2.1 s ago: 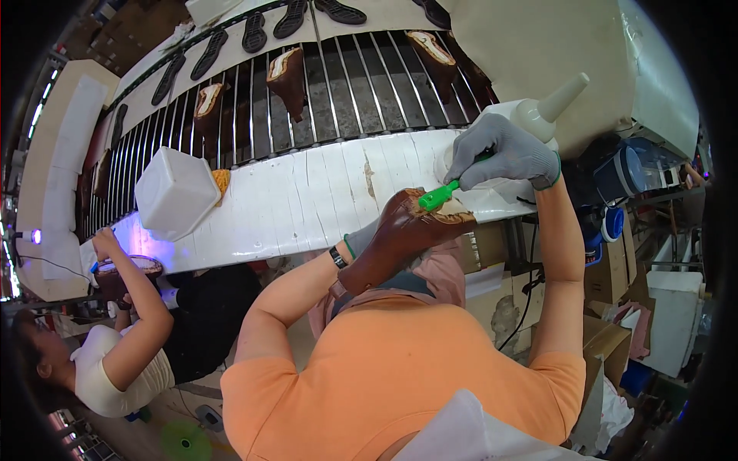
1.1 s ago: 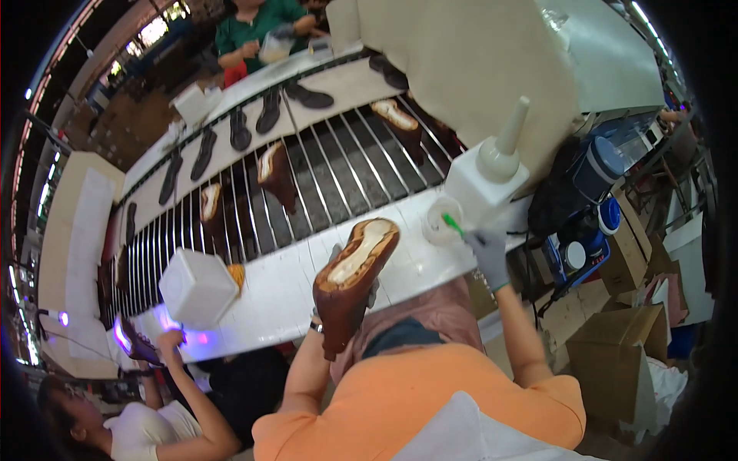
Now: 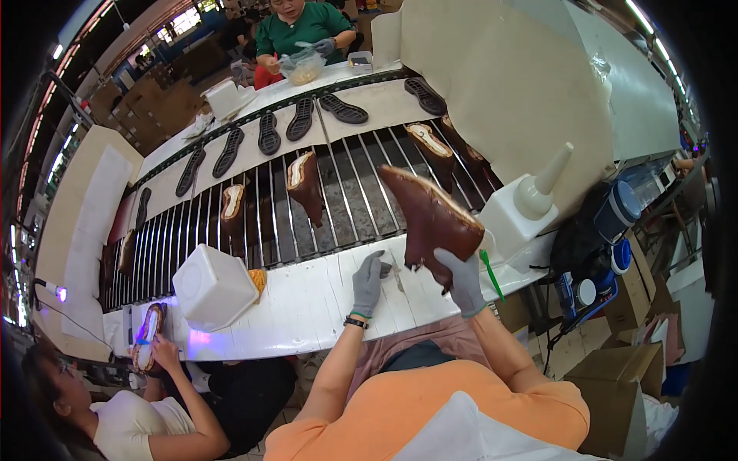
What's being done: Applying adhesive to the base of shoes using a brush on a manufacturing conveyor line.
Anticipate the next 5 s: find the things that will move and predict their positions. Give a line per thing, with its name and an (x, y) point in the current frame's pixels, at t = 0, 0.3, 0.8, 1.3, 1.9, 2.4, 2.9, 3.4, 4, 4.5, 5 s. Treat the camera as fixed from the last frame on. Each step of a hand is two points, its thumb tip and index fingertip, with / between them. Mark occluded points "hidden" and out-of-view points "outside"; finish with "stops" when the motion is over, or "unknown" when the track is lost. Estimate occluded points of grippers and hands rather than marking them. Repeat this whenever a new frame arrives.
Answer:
brown leather ankle boot: (432, 221) (400, 161) (393, 168) stops
left hand: (374, 258)/(381, 252) (379, 260)/(385, 254) (382, 262)/(386, 255) (386, 261)/(389, 254) (387, 247)/(391, 240) (390, 249)/(392, 242) stops
right hand: (437, 252)/(437, 239) (396, 199)/(409, 186) (396, 209)/(410, 199) (394, 211)/(410, 194) (398, 265)/(394, 251) stops

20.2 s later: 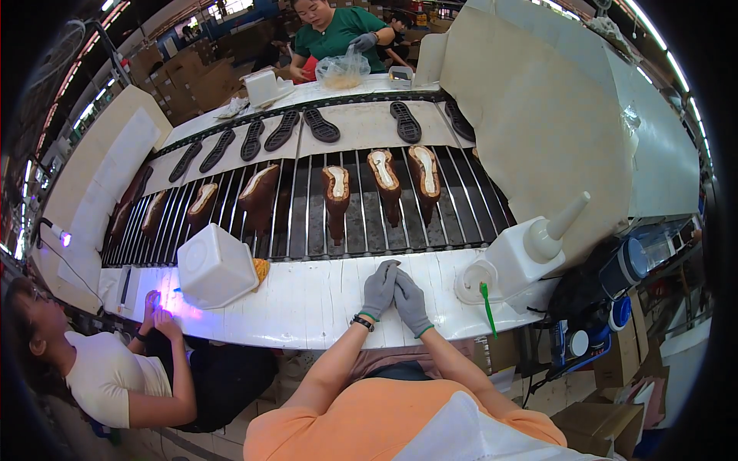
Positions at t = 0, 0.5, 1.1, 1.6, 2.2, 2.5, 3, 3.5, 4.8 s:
brown leather ankle boot: (424, 179) (424, 179) (424, 179) (424, 179) (424, 179) (424, 179) (424, 179) (424, 179) (379, 309)
left hand: (393, 266)/(396, 264) (393, 267)/(395, 263) (508, 407)/(546, 407) outside outside outside outside (364, 309)/(363, 311) (420, 316)/(403, 290)
right hand: (397, 285)/(394, 271) (398, 285)/(395, 270) (401, 283)/(397, 270) (405, 282)/(400, 270) (405, 281)/(401, 270) (406, 281)/(401, 270) (407, 282)/(402, 271) (432, 228)/(437, 221) (501, 308)/(512, 298)

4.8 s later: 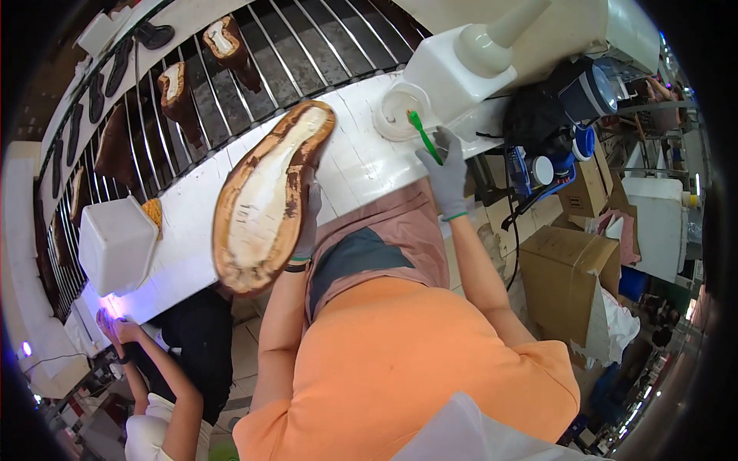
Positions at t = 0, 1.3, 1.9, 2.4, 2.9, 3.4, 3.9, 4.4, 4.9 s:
green adhesive brush: (426, 138) (428, 127) (361, 212) (353, 131) (358, 157) (353, 154) (350, 241) (342, 255) (340, 249)
brown leather ankle boot: (272, 196) (310, 196) (345, 190) (349, 191) (349, 190) (345, 186) (339, 182) (339, 180) (337, 172)
left hand: (316, 190)/(280, 167) (323, 200)/(308, 172) (332, 198)/(342, 182) (338, 201)/(335, 183) (356, 203)/(328, 177) (352, 191)/(310, 185) (345, 191)/(294, 174) (345, 189)/(298, 177) (348, 196)/(310, 167)
right hand: (429, 145)/(440, 130) (440, 133)/(430, 132) (383, 215)/(370, 199) (373, 145)/(370, 135) (380, 160)/(377, 160) (379, 160)/(375, 160) (376, 227)/(367, 217) (373, 238)/(360, 227) (368, 244)/(359, 237)

